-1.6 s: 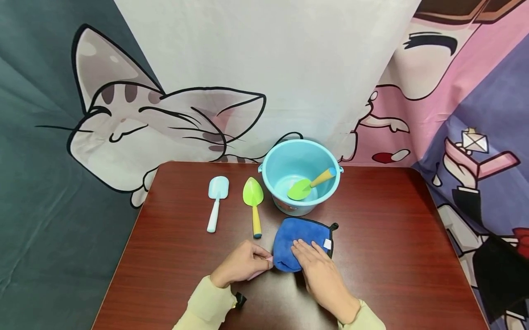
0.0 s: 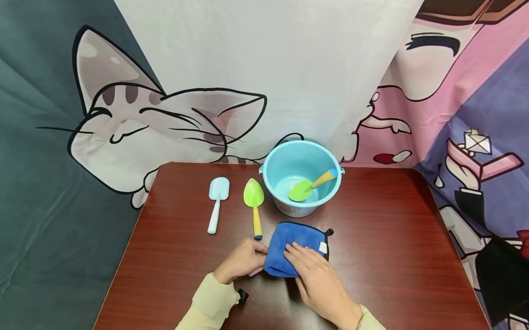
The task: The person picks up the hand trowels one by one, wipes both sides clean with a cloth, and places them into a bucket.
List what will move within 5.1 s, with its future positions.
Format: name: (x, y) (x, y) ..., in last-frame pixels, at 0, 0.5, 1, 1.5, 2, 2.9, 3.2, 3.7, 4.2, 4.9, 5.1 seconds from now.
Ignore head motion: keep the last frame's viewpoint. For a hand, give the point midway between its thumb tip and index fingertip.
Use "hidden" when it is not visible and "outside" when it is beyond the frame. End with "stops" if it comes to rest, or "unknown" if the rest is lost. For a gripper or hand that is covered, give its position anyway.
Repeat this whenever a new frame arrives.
blue folded cloth: (295, 248) (298, 248) (311, 240) (327, 235) (331, 236) (308, 236) (295, 245) (292, 250) (299, 242) (319, 235) (324, 233)
purple trowel with pink handle: (260, 270) (262, 270) (279, 260) (278, 256) (270, 250) (274, 248) (273, 260) (258, 280) (273, 262) (281, 258) (279, 257)
left hand: (272, 262) (270, 265) (272, 267) (268, 272) (264, 264) (271, 265) (275, 269) (274, 271) stops
right hand: (290, 266) (292, 266) (312, 252) (340, 239) (343, 240) (322, 241) (305, 251) (287, 266) (299, 257) (328, 238) (334, 235)

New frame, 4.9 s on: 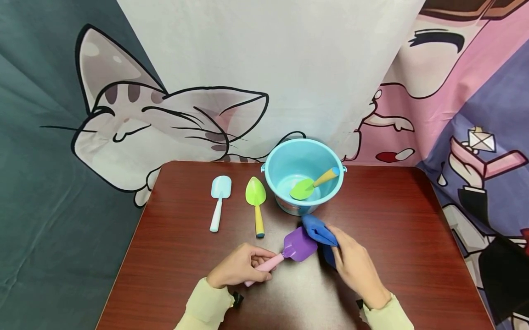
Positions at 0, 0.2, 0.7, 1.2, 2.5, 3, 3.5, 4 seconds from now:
blue folded cloth: (321, 234) (327, 231) (310, 233) (295, 246) (312, 235) (320, 236) (333, 235) (344, 234)
purple trowel with pink handle: (283, 256) (281, 255) (282, 255) (267, 262) (283, 255) (276, 252) (248, 242) (230, 212)
left hand: (274, 271) (272, 270) (274, 269) (275, 268) (275, 269) (270, 264) (243, 251) (225, 224)
right hand: (330, 236) (336, 233) (322, 237) (297, 257) (320, 242) (330, 238) (341, 237) (352, 234)

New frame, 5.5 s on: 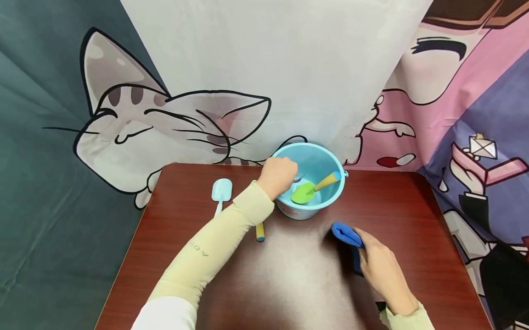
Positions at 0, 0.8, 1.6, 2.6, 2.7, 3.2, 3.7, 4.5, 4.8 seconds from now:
blue folded cloth: (349, 238) (348, 238) (348, 239) (356, 238) (357, 238) (369, 238) (369, 238) (366, 240) (363, 241)
left hand: (289, 176) (290, 192) (304, 199) (214, 196) (212, 201) (212, 218) (216, 218) (214, 215) (211, 215)
right hand: (358, 238) (356, 238) (356, 239) (365, 237) (367, 237) (378, 237) (377, 237) (375, 239) (373, 240)

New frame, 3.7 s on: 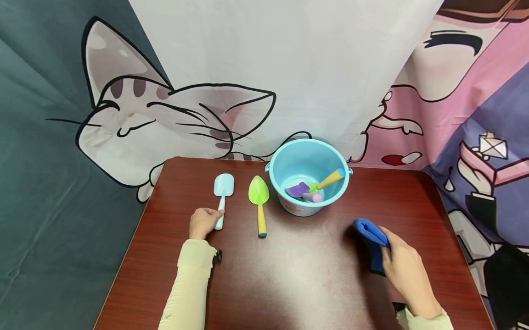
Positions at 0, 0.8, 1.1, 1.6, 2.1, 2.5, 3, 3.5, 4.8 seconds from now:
blue folded cloth: (373, 237) (370, 239) (367, 240) (357, 241) (345, 240) (333, 237) (309, 236) (307, 242) (334, 228)
light blue trowel: (222, 199) (221, 201) (218, 200) (226, 209) (254, 234) (277, 248) (286, 254) (273, 271) (293, 255)
left hand: (218, 214) (216, 210) (213, 211) (217, 223) (242, 248) (263, 263) (279, 265) (275, 267) (278, 270)
right hand: (382, 236) (380, 238) (377, 240) (366, 240) (354, 242) (342, 239) (310, 248) (296, 259) (344, 233)

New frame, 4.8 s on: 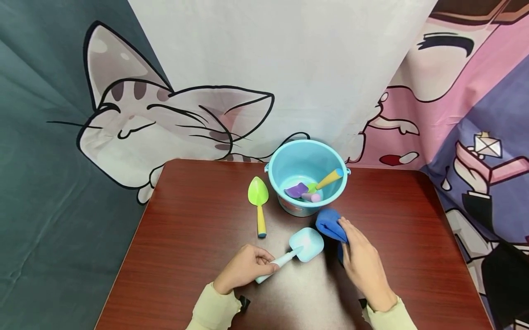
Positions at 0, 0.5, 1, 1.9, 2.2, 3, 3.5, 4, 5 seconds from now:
blue folded cloth: (332, 227) (313, 233) (306, 240) (314, 237) (318, 234) (338, 230) (332, 228) (320, 230) (318, 236)
light blue trowel: (292, 254) (292, 253) (278, 267) (292, 257) (292, 255) (289, 246) (287, 241) (293, 243) (298, 251)
left hand: (277, 269) (278, 267) (278, 269) (280, 271) (275, 272) (270, 263) (274, 257) (279, 256) (283, 263)
right hand: (342, 232) (323, 237) (302, 255) (311, 250) (328, 239) (348, 232) (343, 232) (330, 234) (316, 242)

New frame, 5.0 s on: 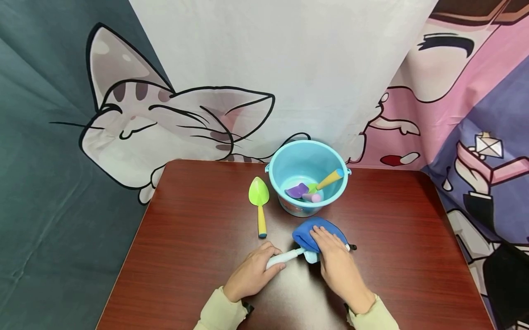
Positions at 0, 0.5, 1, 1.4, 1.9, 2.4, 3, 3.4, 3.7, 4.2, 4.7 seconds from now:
blue folded cloth: (318, 237) (326, 230) (317, 232) (310, 241) (316, 234) (331, 232) (338, 234) stops
light blue trowel: (298, 251) (294, 249) (296, 249) (277, 257) (293, 248) (284, 244) (278, 197) (284, 182) (289, 183) (289, 182) (294, 192)
left hand: (283, 263) (278, 262) (280, 262) (284, 259) (278, 261) (267, 258) (260, 214) (272, 192) (281, 188) (284, 182) (296, 187)
right hand: (317, 242) (336, 233) (326, 236) (306, 251) (316, 244) (342, 235) (347, 237) stops

